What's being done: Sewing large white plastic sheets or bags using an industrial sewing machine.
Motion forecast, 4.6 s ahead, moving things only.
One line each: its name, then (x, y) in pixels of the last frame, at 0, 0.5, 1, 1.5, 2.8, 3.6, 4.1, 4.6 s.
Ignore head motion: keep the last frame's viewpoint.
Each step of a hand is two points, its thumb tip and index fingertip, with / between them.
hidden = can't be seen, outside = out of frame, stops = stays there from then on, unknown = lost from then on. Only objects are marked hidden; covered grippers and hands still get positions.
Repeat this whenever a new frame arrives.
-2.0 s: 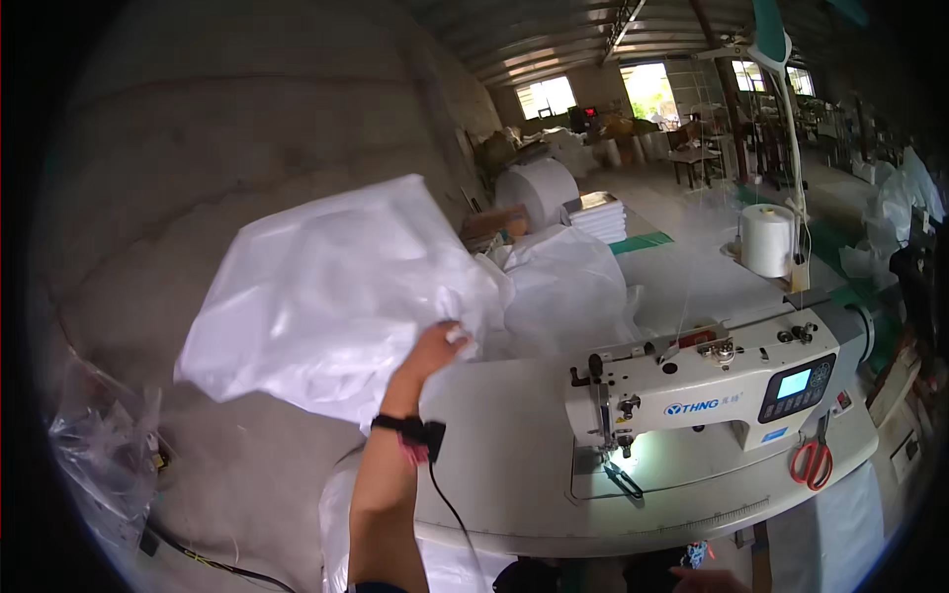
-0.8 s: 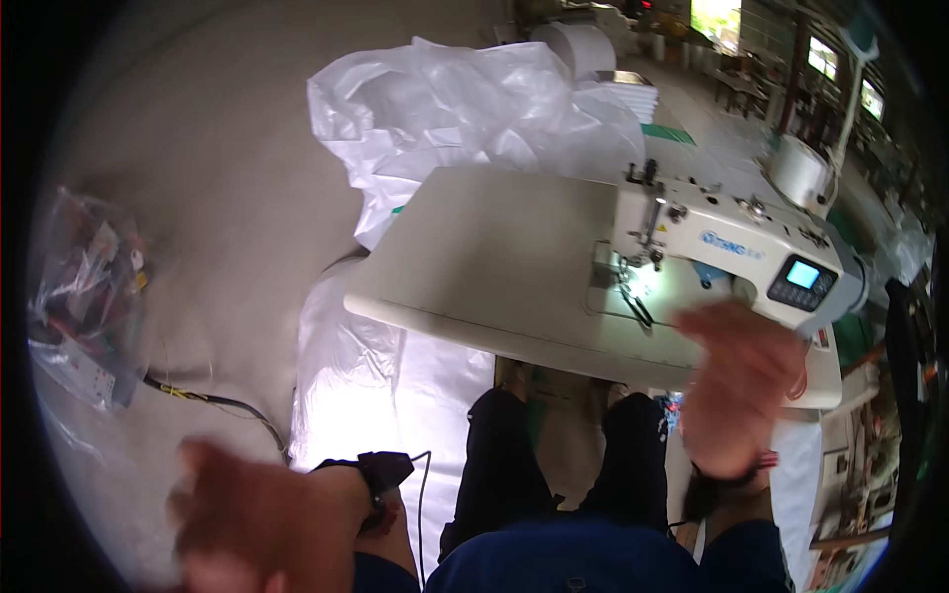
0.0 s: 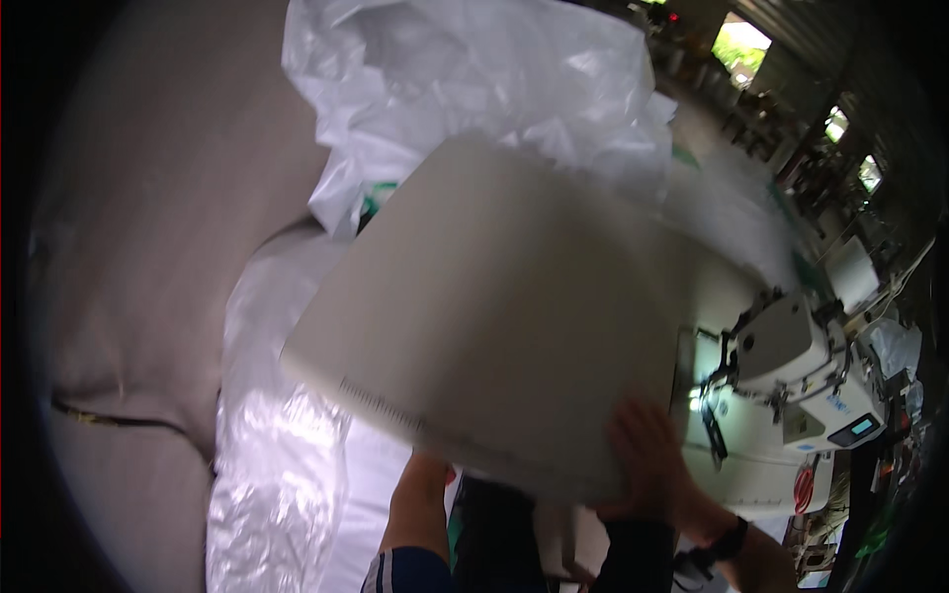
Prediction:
white woven sheet: (368, 497) (368, 497) (368, 497) (363, 482) outside hidden hidden (596, 554)
left hand: (464, 423)/(447, 418) (453, 418)/(439, 418) (442, 404)/(433, 407) (234, 422)/(243, 417) (402, 578)/(412, 560) unknown
right hand: (595, 506)/(616, 426) (595, 505)/(617, 431) (593, 505)/(614, 433) (595, 505)/(613, 432) (526, 566)/(538, 508) (458, 556)/(480, 496) (803, 487)/(775, 483) (738, 566)/(720, 567)

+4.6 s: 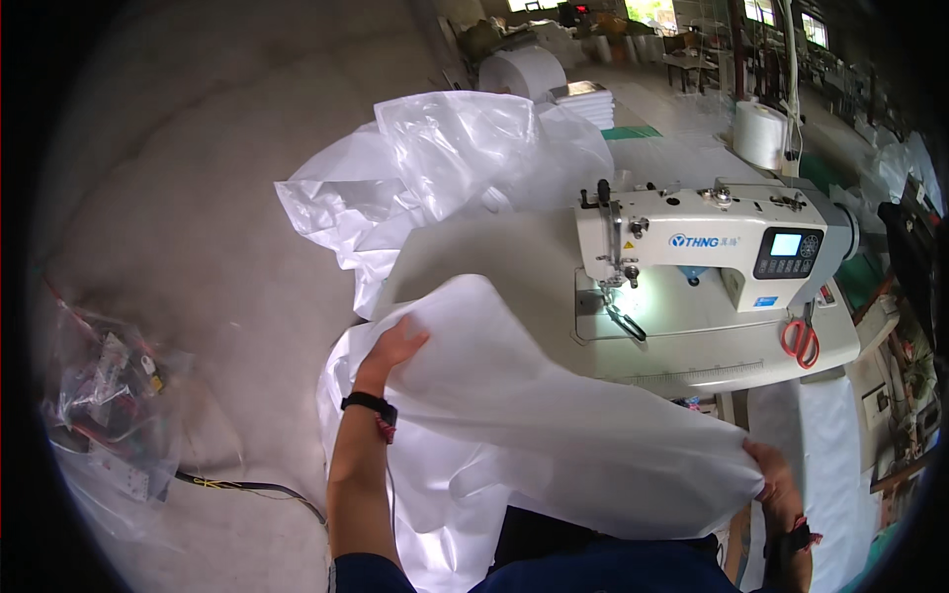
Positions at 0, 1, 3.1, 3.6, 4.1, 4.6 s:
white woven sheet: (519, 415) (573, 433) stops
clear plastic liner: (344, 385) (344, 385) (323, 467) (441, 423) (532, 460) (550, 446)
black thread snips: (626, 323) (655, 309) (690, 304) stops
left hand: (425, 335)/(405, 315) (488, 346)/(461, 330) (338, 333)/(343, 328) (506, 589)/(514, 588) (466, 380)/(435, 359) (469, 347)/(451, 344)
right hand: (745, 439)/(729, 447) (662, 325)/(661, 315) (448, 355)/(451, 339) (663, 294)/(668, 252) (822, 498)/(825, 483) (771, 450)/(777, 436)

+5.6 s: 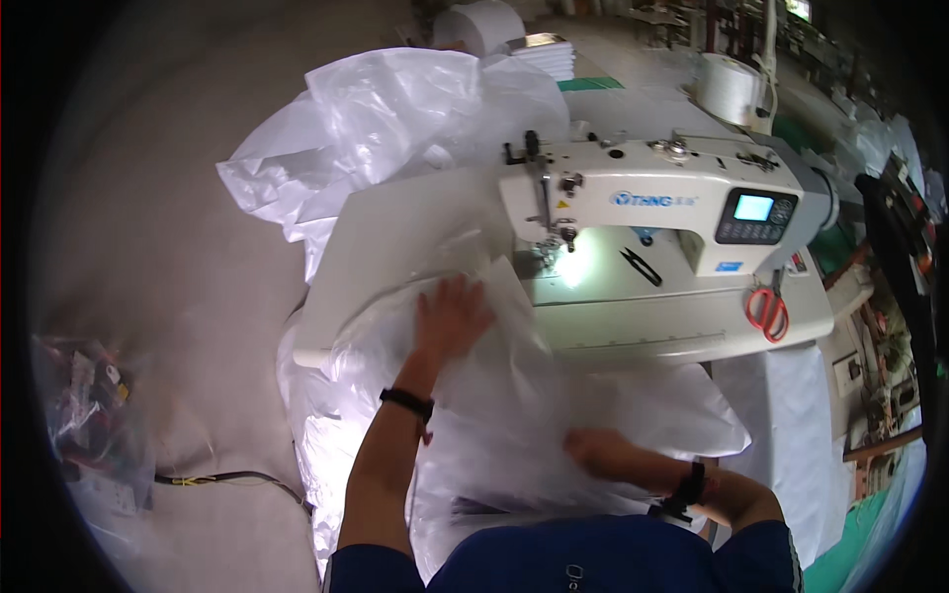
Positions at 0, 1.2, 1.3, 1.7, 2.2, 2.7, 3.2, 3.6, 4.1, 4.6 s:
white woven sheet: (512, 393) (541, 438) (547, 440) (543, 443) (543, 441) (534, 446) (543, 419) (534, 419) (523, 415) (519, 405)
clear plastic liner: (474, 408) (496, 441) (501, 443) (498, 445) (503, 442) (495, 445) (503, 425) (498, 426) (492, 426) (494, 418)
left hand: (487, 316)/(471, 285) (525, 291)/(521, 285) (520, 287)/(519, 284) (533, 303)/(525, 299) (536, 296)/(530, 293) (531, 294)/(526, 300) (543, 266)/(545, 278) (541, 276)/(541, 267) (549, 287)/(549, 273) (535, 281)/(542, 271)
right hand: (576, 450)/(569, 442) (537, 357)/(548, 328) (537, 355)/(550, 330) (539, 354)/(558, 332) (551, 323)/(568, 307) (548, 317)/(552, 321) (556, 321)/(554, 284) (559, 308)/(560, 300) (541, 303)/(544, 299) (541, 295)/(547, 281)

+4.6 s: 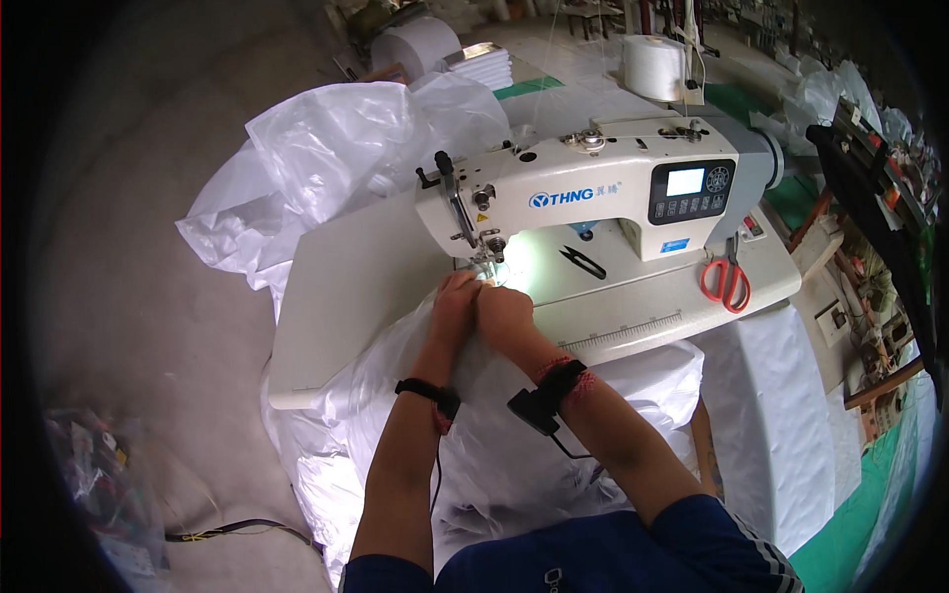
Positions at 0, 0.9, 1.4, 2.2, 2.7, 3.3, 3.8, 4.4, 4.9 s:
white woven sheet: (474, 418) (487, 442) (470, 416) (451, 406) (455, 413) (321, 343) (360, 398) (373, 408) (365, 399)
clear plastic liner: (463, 433) (472, 457) (456, 432) (438, 417) (442, 424) (285, 331) (332, 407) (353, 418) (349, 414)
left hand: (480, 295)/(485, 283) (468, 385)/(463, 370) (435, 332)/(428, 313) (405, 514)/(410, 507) (366, 463)/(373, 457) (166, 262)/(162, 234) (309, 423)/(294, 412) (352, 425)/(321, 425) (309, 405)/(269, 396)
right hand: (488, 307)/(493, 293) (528, 374)/(527, 347) (495, 333)/(500, 303) (628, 469)/(645, 457) (668, 481)/(659, 463) (401, 488)/(411, 486) (468, 479)/(464, 481) (484, 410)/(481, 415) (477, 430)/(478, 429)

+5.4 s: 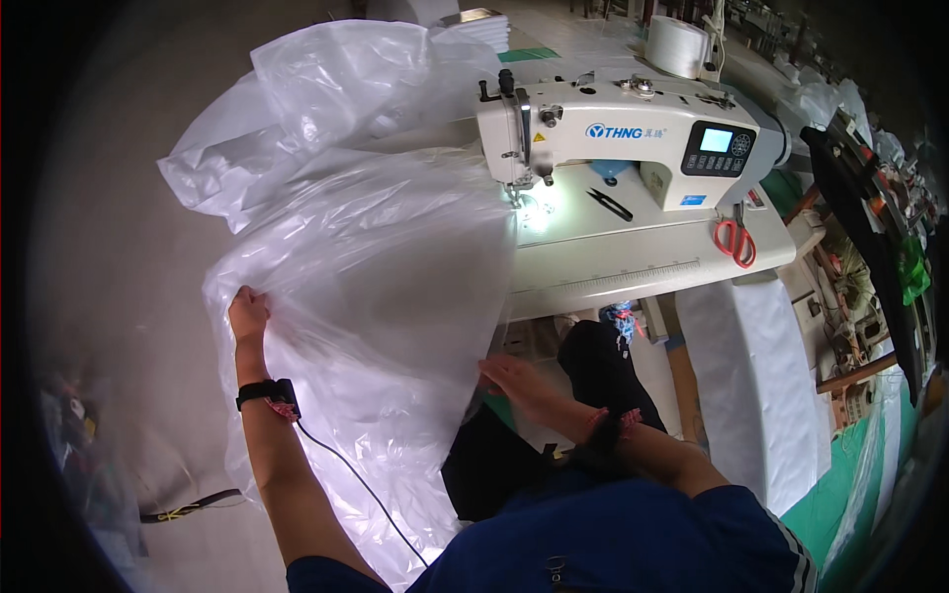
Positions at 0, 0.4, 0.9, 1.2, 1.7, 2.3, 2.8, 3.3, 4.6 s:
white woven sheet: (378, 304) (376, 305) (392, 309) (395, 304) (386, 286) (387, 271) (394, 267) (390, 293) (396, 289)
clear plastic liner: (359, 319) (357, 320) (372, 322) (375, 318) (369, 302) (371, 291) (381, 286) (374, 313) (377, 308)
left hand: (265, 295)/(258, 298) (254, 301)/(243, 296) (287, 333)/(254, 308) (305, 357)/(272, 329) (339, 328)/(319, 307) (344, 279)/(326, 264) (319, 292)/(306, 274) (354, 397)/(357, 397) (329, 293)/(325, 282)
right hand: (486, 362)/(481, 369) (466, 351)/(459, 352) (541, 367)/(545, 350) (545, 338)/(543, 314) (535, 284)/(534, 270) (514, 271)/(519, 276) (561, 401)/(545, 399) (507, 407)/(490, 414) (517, 346)/(513, 337)

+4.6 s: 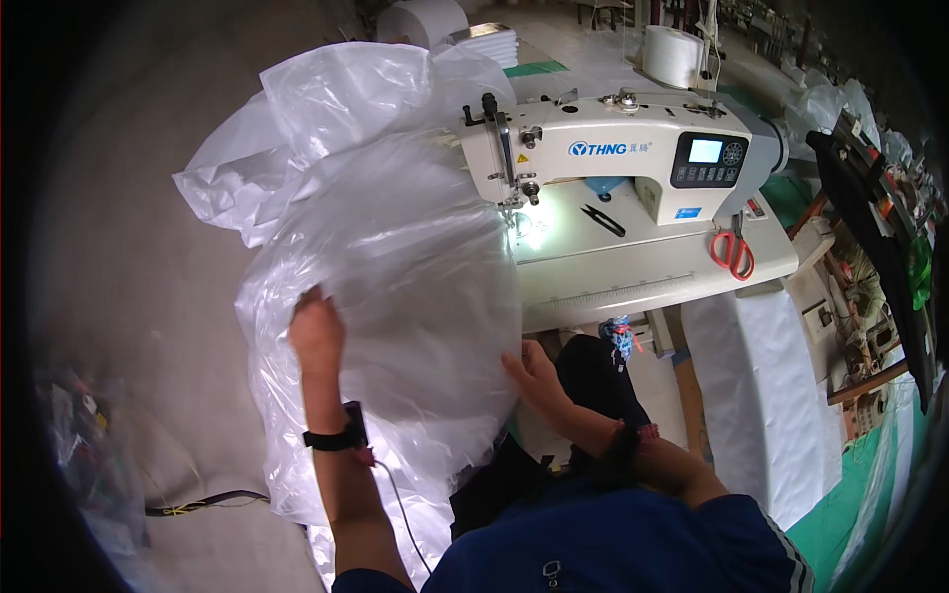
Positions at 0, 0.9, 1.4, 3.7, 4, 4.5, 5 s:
white woven sheet: (393, 304) (394, 295) (394, 284) (392, 304) (393, 311) (394, 284) (392, 251)
clear plastic liner: (375, 322) (375, 319) (374, 309) (370, 323) (370, 330) (370, 302) (367, 274)
left hand: (332, 307)/(329, 296) (383, 406)/(368, 388) (408, 389)/(415, 402) (355, 401)/(367, 389) (364, 448)/(365, 424) (370, 406)/(377, 412) (369, 342)/(375, 352)
right hand: (508, 360)/(506, 351) (535, 325)/(535, 301) (516, 263)/(517, 254) (537, 385)/(531, 388) (537, 396)/(536, 374) (540, 373)/(540, 341) (528, 322)/(530, 307)

